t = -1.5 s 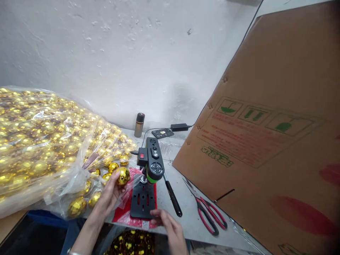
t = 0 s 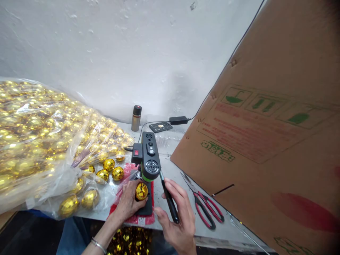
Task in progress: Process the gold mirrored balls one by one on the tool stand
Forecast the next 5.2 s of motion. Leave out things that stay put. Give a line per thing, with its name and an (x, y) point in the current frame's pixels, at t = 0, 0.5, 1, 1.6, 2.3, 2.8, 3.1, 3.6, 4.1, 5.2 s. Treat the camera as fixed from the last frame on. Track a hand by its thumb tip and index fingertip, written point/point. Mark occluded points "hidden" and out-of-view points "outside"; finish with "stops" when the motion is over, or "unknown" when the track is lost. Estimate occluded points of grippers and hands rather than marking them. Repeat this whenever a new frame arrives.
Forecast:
gold mirrored ball: (141, 191) (144, 194) (144, 195) (144, 194) (143, 194) (144, 193) (141, 207) hidden hidden hidden
gold mirrored ball: (118, 174) (118, 174) (118, 174) (118, 174) (118, 174) (118, 174) (118, 174) (125, 171) (138, 189) (142, 192)
left hand: (143, 197)/(143, 184) (144, 200)/(145, 187) (144, 201)/(146, 188) (144, 201)/(145, 188) (145, 200)/(145, 186) (144, 198)/(144, 185) (144, 215)/(138, 188) (129, 175)/(127, 164) (142, 193)/(136, 182) (143, 201)/(142, 189)
right hand: (160, 207)/(164, 184) (165, 201)/(154, 211) (164, 202)/(154, 213) (163, 204)/(154, 213) (166, 205)/(153, 213) (161, 203)/(152, 210) (168, 186)/(158, 203) (166, 189)/(157, 203) (168, 181)/(158, 198) (163, 202)/(153, 210)

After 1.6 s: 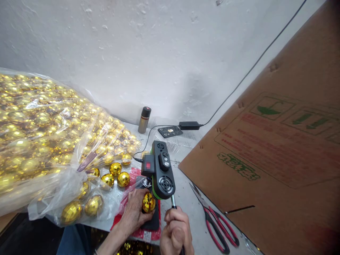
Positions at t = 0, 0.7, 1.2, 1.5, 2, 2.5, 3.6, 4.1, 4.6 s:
gold mirrored ball: (148, 203) (148, 202) (148, 201) (146, 217) hidden hidden hidden hidden hidden
gold mirrored ball: (123, 179) (123, 179) (123, 179) (123, 179) (131, 177) (143, 198) (147, 201) stops
left hand: (148, 210)/(150, 196) (150, 209)/(150, 193) (149, 207)/(149, 192) (148, 226)/(143, 196) (134, 181)/(132, 169) (147, 202)/(141, 188) (148, 210)/(147, 196) stops
right hand: (176, 225)/(163, 233) (179, 228)/(163, 233) (173, 224)/(162, 229) (185, 210)/(173, 228) (182, 211)/(170, 227) (187, 204)/(173, 222) (175, 223)/(163, 230) stops

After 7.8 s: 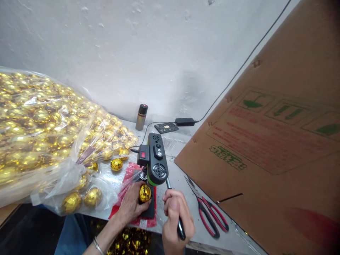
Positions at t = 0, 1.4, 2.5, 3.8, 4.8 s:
gold mirrored ball: (116, 164) (116, 164) (116, 164) (122, 166) (145, 192)
left hand: (147, 200)/(146, 185) (147, 202)/(146, 187) (147, 201)/(146, 185) (123, 170)/(125, 161) (146, 198)/(145, 185)
right hand: (173, 199)/(162, 212) (169, 209)/(157, 217) (164, 210)/(153, 217) (173, 198)/(162, 213) (177, 193)/(163, 208)

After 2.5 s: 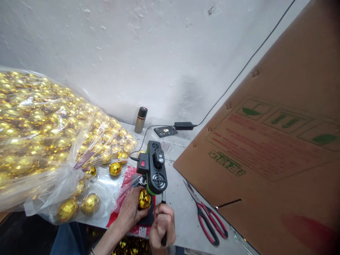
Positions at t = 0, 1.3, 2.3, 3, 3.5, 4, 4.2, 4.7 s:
gold mirrored ball: (115, 169) (121, 170) (144, 198) stops
left hand: (146, 206)/(145, 190) (121, 174)/(123, 165) (145, 204)/(144, 190) (145, 206)/(144, 194) (143, 207)/(143, 195) (145, 207)/(144, 195) (145, 208)/(145, 193) (146, 208)/(146, 191)
right hand: (165, 218)/(153, 224) (175, 206)/(163, 222) (179, 201)/(165, 217) (171, 217)/(158, 226) (170, 217)/(158, 228) (169, 220)/(157, 229) (169, 218)/(157, 226) (161, 217)/(154, 221)

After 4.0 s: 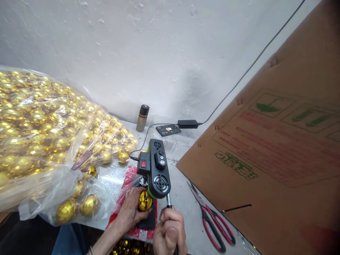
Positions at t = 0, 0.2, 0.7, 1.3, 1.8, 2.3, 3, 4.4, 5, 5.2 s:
gold mirrored ball: (91, 172) (91, 172) (91, 172) (91, 172) (91, 172) (107, 175) hidden (145, 202) stops
gold mirrored ball: (67, 211) (67, 211) (67, 211) (66, 210) (91, 185) (89, 188) (86, 193) stops
gold mirrored ball: (90, 205) (90, 205) (90, 205) (89, 205) (105, 194) (102, 198) stops
left hand: (146, 208)/(145, 195) (147, 209)/(147, 194) (147, 209)/(147, 191) (91, 207)/(70, 200) (90, 194)/(90, 180) (109, 177)/(114, 167) unknown
right hand: (170, 226)/(158, 235) (170, 224)/(157, 231) (162, 222)/(154, 225) (172, 212)/(163, 228) (172, 212)/(161, 223) (172, 213)/(160, 223) (181, 203)/(167, 221) (173, 221)/(158, 232) stops

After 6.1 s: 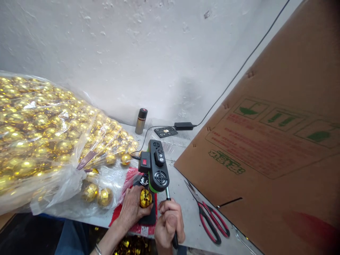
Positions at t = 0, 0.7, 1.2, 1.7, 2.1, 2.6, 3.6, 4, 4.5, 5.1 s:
gold mirrored ball: (146, 198) (143, 211) hidden hidden hidden hidden hidden hidden hidden hidden
gold mirrored ball: (125, 159) (125, 159) (124, 158) (130, 175) (138, 196) (146, 198) stops
left hand: (147, 204)/(145, 192) (143, 222)/(144, 200) (126, 164)/(123, 155) unknown
right hand: (170, 214)/(158, 222) (177, 200)/(165, 213) (174, 203)/(161, 218) (177, 201)/(166, 220) (180, 193)/(168, 211) (179, 198)/(166, 212) (172, 214)/(159, 224) (173, 216)/(159, 225) (172, 214)/(159, 224) (165, 216)/(154, 222)

